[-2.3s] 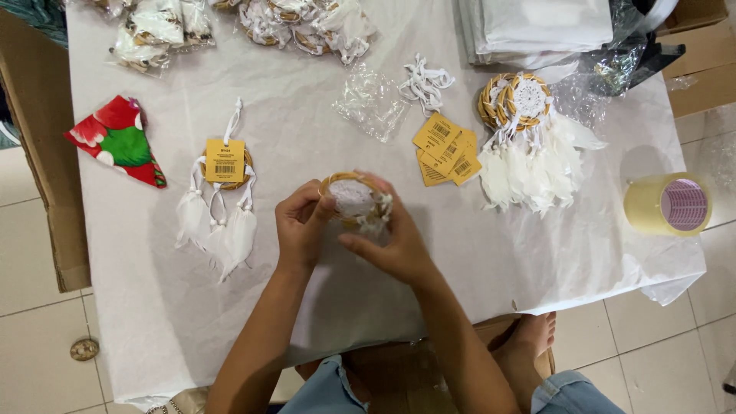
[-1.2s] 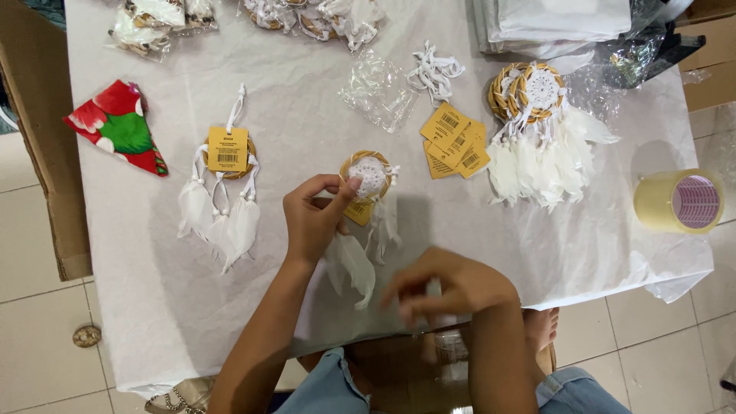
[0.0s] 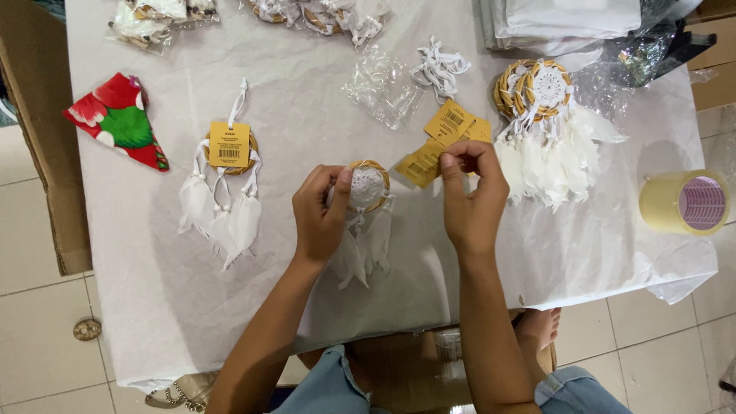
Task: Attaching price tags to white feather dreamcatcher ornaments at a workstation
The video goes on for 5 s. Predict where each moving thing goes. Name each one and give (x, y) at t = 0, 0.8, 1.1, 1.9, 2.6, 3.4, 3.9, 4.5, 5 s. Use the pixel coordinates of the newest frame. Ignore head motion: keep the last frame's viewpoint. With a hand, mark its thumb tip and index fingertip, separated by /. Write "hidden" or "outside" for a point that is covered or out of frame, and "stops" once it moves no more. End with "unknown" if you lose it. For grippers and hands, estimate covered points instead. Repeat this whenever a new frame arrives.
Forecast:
white feather dreamcatcher: (363, 209) (380, 218) (374, 209) stops
yellow barcode price tag: (422, 163) (392, 185) (388, 172) (380, 159) stops
left hand: (346, 167)/(355, 180) (367, 180)/(374, 171) (373, 184)/(369, 161) (354, 175)/(354, 148) (253, 324)/(255, 301) (217, 320)/(220, 303) (95, 340)/(112, 329) (321, 328)/(347, 300) (364, 289)/(354, 264)
right hand: (444, 156)/(448, 153) (408, 169)/(411, 159) (404, 157)/(406, 150) (392, 149)/(393, 137) (396, 139)/(396, 131) (392, 138)/(392, 128) (396, 140)/(391, 135) (396, 143)/(391, 138) (395, 141)/(390, 132)

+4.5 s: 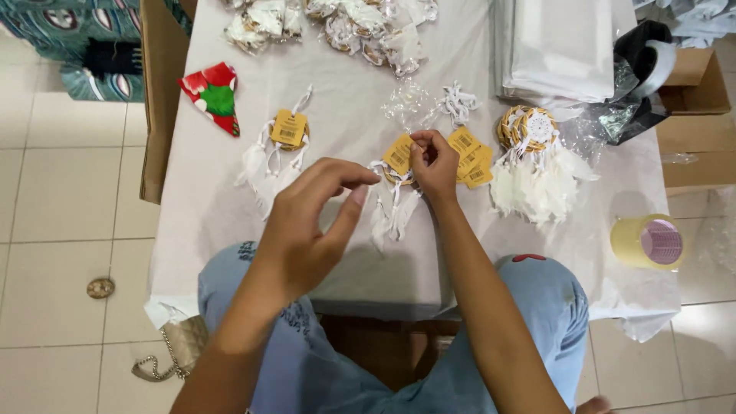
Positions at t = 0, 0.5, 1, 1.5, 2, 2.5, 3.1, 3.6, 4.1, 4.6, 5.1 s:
white feather dreamcatcher: (393, 190) (393, 190) (393, 190) (393, 190) (409, 184) (416, 165) (413, 158) (410, 168) stops
yellow barcode price tag: (399, 154) (401, 152) (400, 154) (401, 154) (409, 152) (416, 133) (465, 111) (417, 137) (415, 139) (410, 138) (408, 134)
left hand: (360, 189)/(376, 182) (372, 246)/(366, 230) (385, 171)/(383, 167) (349, 208)/(349, 205) (412, 144)/(408, 135) (415, 133)/(407, 115) (410, 123)/(406, 111) (408, 123)/(407, 115) (409, 122)/(408, 115) (402, 121)/(401, 115) (399, 116)/(397, 113)
right hand: (415, 144)/(412, 140) (414, 144)/(411, 136) (413, 144)/(410, 137) (415, 144)/(411, 137) (418, 142)/(417, 131) (436, 127)/(437, 118) (485, 104)/(485, 104) (431, 125)/(433, 121) (427, 126)/(430, 121) (437, 119)/(437, 113) (418, 150)/(426, 126)

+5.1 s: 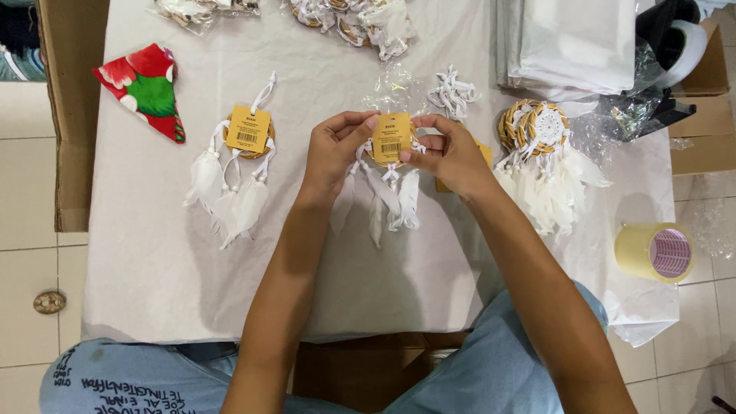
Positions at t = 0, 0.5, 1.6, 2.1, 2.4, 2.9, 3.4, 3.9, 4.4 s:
white feather dreamcatcher: (388, 174) (386, 174) (396, 187) (394, 184) (391, 180) (386, 184) (386, 189) (387, 187) (389, 184)
yellow barcode price tag: (391, 138) (390, 138) (406, 155) (402, 151) (397, 145) stops
left hand: (380, 121)/(377, 114) (376, 117)/(375, 114) (394, 139)/(392, 129) (394, 134)/(390, 125) (385, 129)/(382, 120) (378, 134)/(375, 127) (376, 138)/(371, 129) (376, 136)/(372, 134) (377, 135)/(374, 134)
right hand: (403, 156)/(412, 125) (398, 156)/(405, 119) (419, 137)/(423, 124) (413, 137)/(418, 113) (405, 150)/(417, 139) (398, 160)/(400, 135) (397, 169)/(398, 135) (412, 152)/(408, 138) (435, 119)/(438, 88)

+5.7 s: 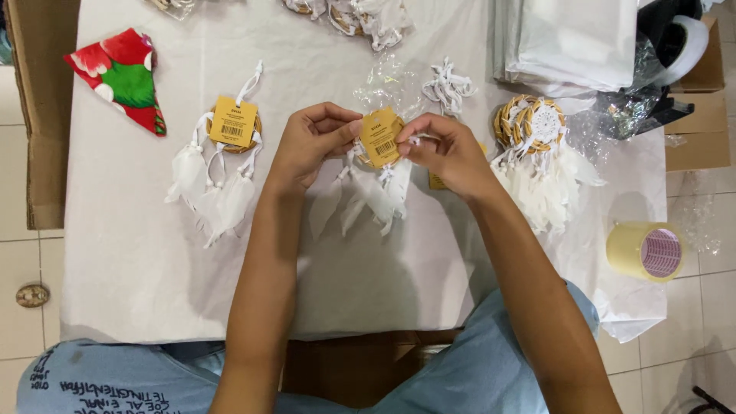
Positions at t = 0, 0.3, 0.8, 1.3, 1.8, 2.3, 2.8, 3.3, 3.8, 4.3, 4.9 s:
white feather dreamcatcher: (377, 175) (376, 179) (374, 172) (383, 187) (382, 195) (379, 192) (376, 184) (374, 172) (371, 172) (381, 183) (381, 189)
yellow barcode price tag: (382, 137) (384, 140) (382, 132) (388, 152) (388, 163) (385, 157) (384, 146) (385, 132) (386, 129) (394, 145) (396, 156)
left hand: (362, 126)/(358, 117) (361, 128)/(358, 119) (361, 126)/(357, 117) (371, 141)/(367, 131) (373, 152)/(370, 141) (371, 142)/(368, 132) (361, 132)/(359, 125) (361, 121)/(358, 114) (356, 119)/(355, 115) (374, 134)/(372, 126) (384, 143)/(383, 128)
right hand: (398, 152)/(399, 136) (400, 151)/(404, 137) (382, 161)/(396, 125) (397, 136)/(398, 124) (403, 145)/(401, 136) (398, 139)/(396, 129) (399, 164)/(400, 144) (389, 162)/(397, 110) (382, 169)/(394, 111) (405, 127)/(406, 113) (396, 140)/(402, 128)

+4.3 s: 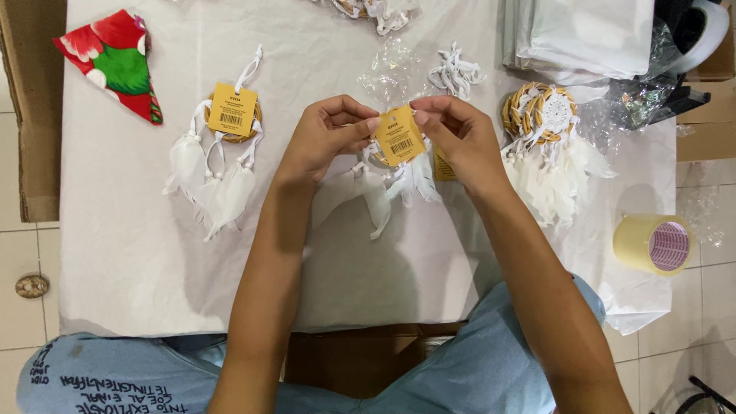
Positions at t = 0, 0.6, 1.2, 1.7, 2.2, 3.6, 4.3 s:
yellow barcode price tag: (399, 135) (401, 146) (390, 146) (394, 153) (395, 152) (388, 128) (397, 126)
left hand: (378, 123)/(375, 114) (389, 132)/(388, 116) (382, 126)/(378, 120) (390, 134)/(388, 125) (384, 142)/(382, 133) (366, 103)/(371, 105) (383, 116)/(385, 118)
right hand: (411, 115)/(411, 101) (401, 129)/(408, 117) (484, 81)/(472, 85) (401, 137)/(405, 124) (405, 137)/(407, 127) (401, 141)/(405, 131) (413, 123)/(414, 117)

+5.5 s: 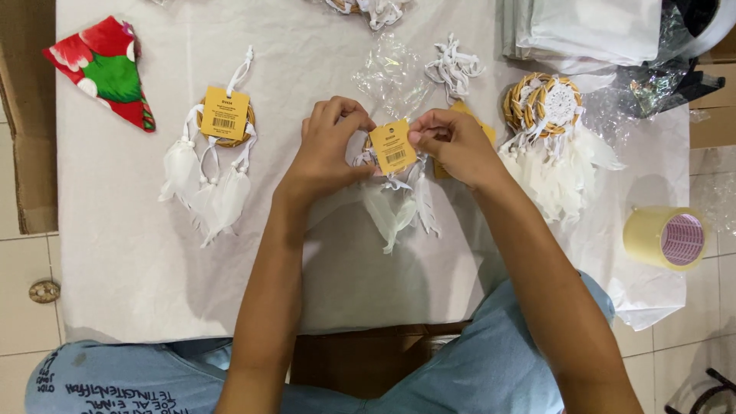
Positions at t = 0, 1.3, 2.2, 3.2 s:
bunch of white string loops: (453, 66) (453, 66) (475, 70) (477, 75)
left hand: (372, 174)/(373, 135) (375, 147)/(379, 123) (372, 149)/(376, 125) (383, 115)/(382, 97)
right hand: (409, 142)/(408, 134) (397, 141)/(402, 137) (495, 86)/(497, 73) (510, 50)/(512, 57)

